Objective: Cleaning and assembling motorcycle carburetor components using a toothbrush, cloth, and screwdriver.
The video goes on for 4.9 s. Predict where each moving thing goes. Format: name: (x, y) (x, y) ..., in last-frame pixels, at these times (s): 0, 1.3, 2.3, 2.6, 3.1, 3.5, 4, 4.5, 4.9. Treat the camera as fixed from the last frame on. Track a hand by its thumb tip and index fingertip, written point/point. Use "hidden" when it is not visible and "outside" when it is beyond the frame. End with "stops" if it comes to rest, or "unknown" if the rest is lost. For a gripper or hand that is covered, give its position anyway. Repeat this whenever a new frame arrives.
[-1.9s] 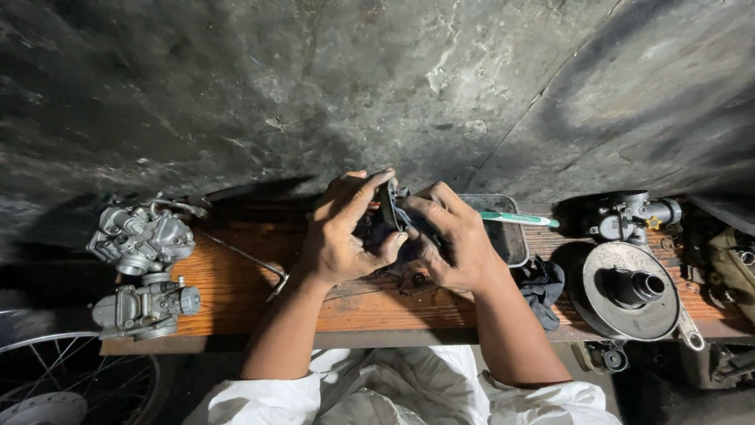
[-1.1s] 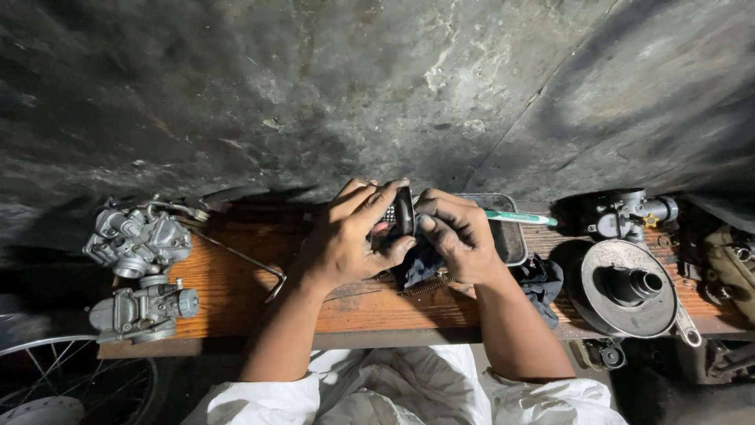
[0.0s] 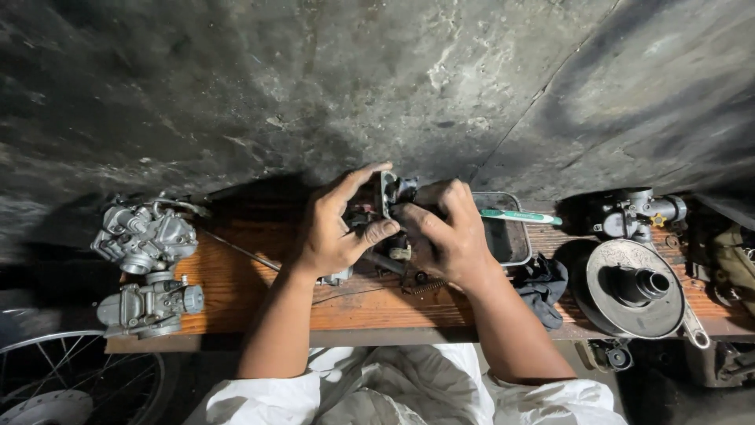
round metal carburetor cap: (387, 195) (393, 200) (401, 210) (391, 200) (385, 200) (382, 196) (395, 213) stops
dark blue cleaning cloth: (415, 207) (434, 205) (422, 249) (437, 215) (412, 217) (417, 233) (409, 205) (432, 210) (414, 226)
left hand: (400, 222)/(392, 164) (403, 235)/(393, 170) (412, 234)/(407, 179) (401, 233)/(388, 170) (400, 231)/(383, 170) (390, 229)/(379, 168) (407, 239)/(407, 189) (409, 231)/(391, 174) (404, 217)/(395, 175)
right hand: (413, 222)/(406, 213) (460, 190)/(444, 178) (415, 217)/(415, 231) (468, 182)/(455, 181) (412, 210)/(404, 200) (446, 208)/(436, 212) (416, 220)/(401, 193) (454, 196)/(442, 183) (413, 204)/(407, 188)

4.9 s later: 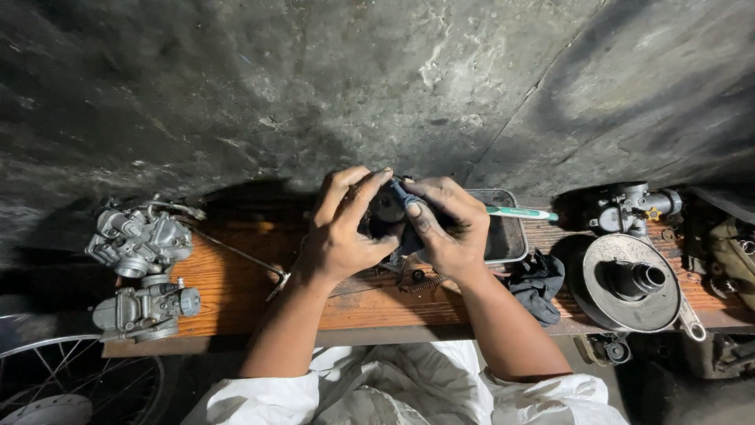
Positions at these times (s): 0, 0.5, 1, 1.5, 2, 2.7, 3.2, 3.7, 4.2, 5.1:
round metal carburetor cap: (389, 205) (398, 201) (389, 203) (397, 197) (405, 197) (399, 195) (394, 193) (387, 196) stops
dark blue cleaning cloth: (410, 224) (422, 232) (416, 206) (409, 196) (415, 197) (417, 204) (417, 206) (411, 211) (417, 212) (416, 215)
left hand: (400, 215)/(390, 173) (414, 231)/(391, 168) (408, 225)/(387, 166) (408, 220)/(396, 172) (405, 215)/(404, 174) (404, 222)/(386, 174) (397, 211)/(383, 172) (385, 208)/(379, 171) (389, 204)/(382, 166) (391, 202)/(391, 194)
right hand: (409, 203)/(403, 186) (429, 186)/(421, 175) (434, 207)/(415, 190) (413, 210)/(420, 196) (423, 201)/(429, 197) (413, 216)/(422, 208) (408, 216)/(417, 206) (406, 224)/(410, 216) (412, 216)/(414, 209) (413, 222)/(414, 217)

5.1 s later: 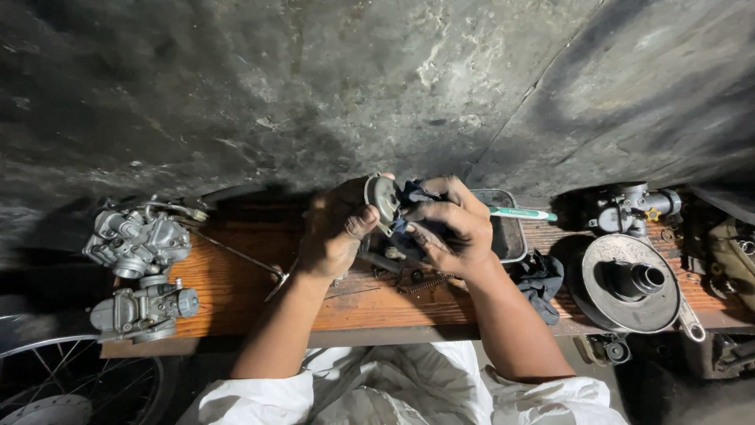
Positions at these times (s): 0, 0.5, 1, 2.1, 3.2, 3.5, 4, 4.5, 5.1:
round metal carburetor cap: (381, 199) (379, 206) (390, 209) (398, 212) (389, 201) (408, 218) (350, 192) (333, 178) (369, 193)
dark blue cleaning cloth: (413, 215) (414, 219) (418, 220) (424, 219) (423, 223) (431, 208) (399, 236) (387, 262) (393, 274)
left hand: (388, 202)/(388, 194) (365, 213)/(382, 184) (387, 229)/(388, 177) (408, 236)/(400, 181) (397, 233)/(381, 172) (419, 247)/(408, 189) (359, 222)/(323, 159) (347, 208)/(304, 156) (386, 215)/(348, 169)
right hand: (410, 222)/(411, 218) (418, 217)/(416, 218) (421, 195)/(416, 195) (420, 211)/(417, 209) (416, 202)/(418, 207) (434, 201)/(424, 196) (407, 201)/(404, 205) (380, 282)/(376, 265) (380, 223)/(386, 192)

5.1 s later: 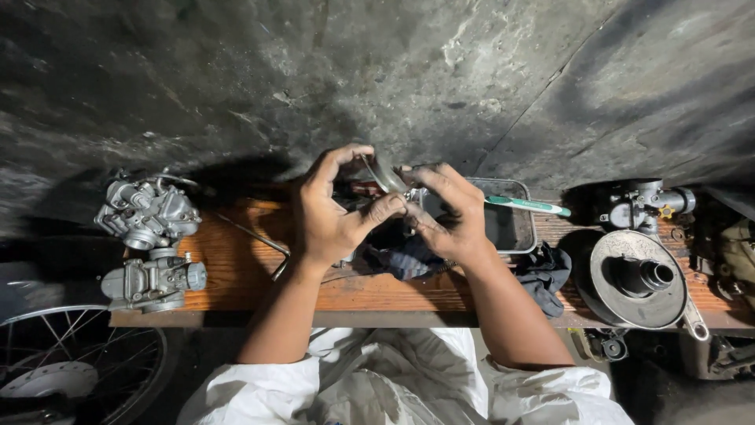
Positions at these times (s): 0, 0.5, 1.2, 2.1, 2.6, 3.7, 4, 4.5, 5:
round metal carburetor cap: (386, 175) (398, 190) (408, 179) (402, 190) (358, 228) (354, 227) (353, 226) stops
metal carburetor body: (357, 230) (357, 230) (340, 219) (346, 232) (347, 242) stops
left hand: (403, 197)/(367, 148) (393, 219)/(364, 164) (377, 227)/(321, 174) (380, 239)/(323, 201) (387, 246)/(332, 205) (372, 262)/(337, 208) (370, 261)/(341, 211) (366, 265)/(348, 220) (367, 266)/(347, 223)
right hand: (395, 205)/(403, 175) (411, 180)/(411, 188) (422, 168)/(421, 177) (412, 205)/(423, 184) (351, 262)/(365, 214) (349, 262)/(358, 197) (346, 260)/(355, 196) (341, 263)/(352, 202) (341, 268)/(349, 200)

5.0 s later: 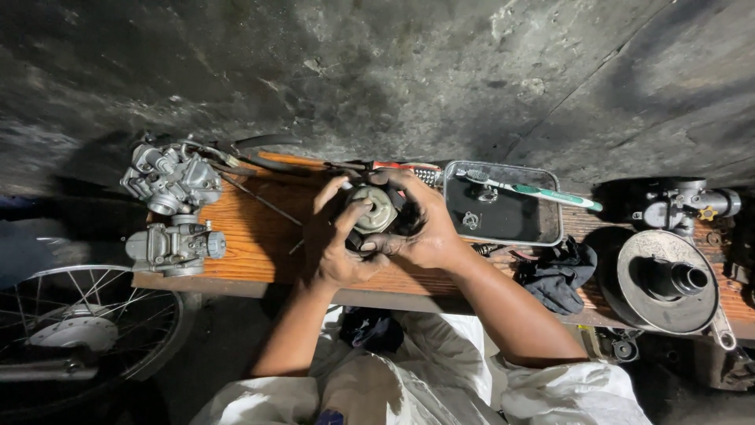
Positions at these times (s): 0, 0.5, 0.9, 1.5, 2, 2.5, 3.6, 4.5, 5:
left hand: (386, 247)/(370, 201) (388, 250)/(371, 203) (386, 247)/(368, 198) (391, 243)/(367, 201) (389, 250)/(373, 208) (390, 245)/(369, 208) (386, 237)/(360, 202) (385, 238)/(357, 200) (394, 233)/(366, 201)
right hand: (362, 247)/(374, 178) (364, 241)/(372, 179) (361, 241)/(371, 173) (363, 244)/(371, 173) (369, 248)/(375, 178) (380, 242)/(391, 156) (451, 267)/(459, 245) (432, 260)/(428, 246) (397, 230)/(403, 222)

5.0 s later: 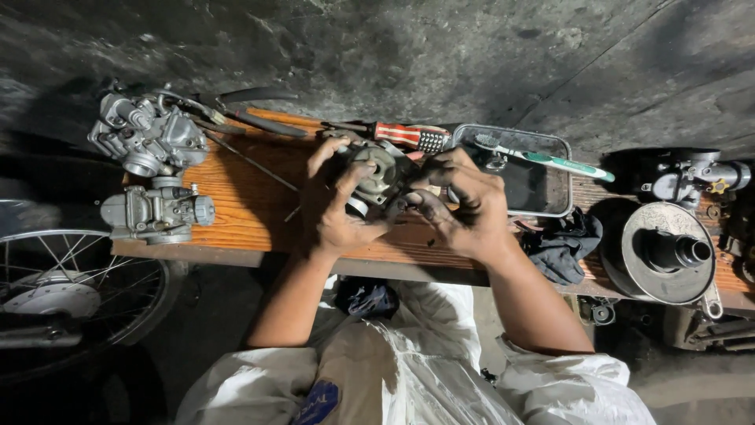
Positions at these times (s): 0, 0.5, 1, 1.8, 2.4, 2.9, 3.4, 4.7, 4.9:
round metal carburetor cap: (373, 170) (372, 165) (376, 163) (374, 159) (369, 156) (368, 164) (378, 177) (384, 180) (385, 185)
metal carburetor body: (374, 183) (371, 180) (374, 178) (373, 176) (370, 174) (371, 179) (383, 192) (386, 195) (387, 199)
small metal screw: (405, 198) (390, 192) hidden hidden hidden hidden hidden hidden hidden
small metal screw: hidden hidden hidden hidden hidden hidden (409, 146) (395, 150) (395, 153)
left hand: (400, 199)/(372, 163) (402, 195)/(375, 160) (405, 196)/(379, 156) (397, 193)/(367, 150) (396, 187)/(362, 148) (391, 201)/(365, 155) (391, 220)/(386, 167) (389, 227)/(386, 174) (391, 224)/(392, 172)
right hand: (405, 196)/(412, 188) (391, 189)/(398, 186) (407, 194)/(412, 197) (423, 190)/(433, 177) (429, 216)/(438, 198) (439, 208)/(444, 200) (413, 150)/(417, 146) (413, 164)/(397, 155) (411, 159)/(391, 148)

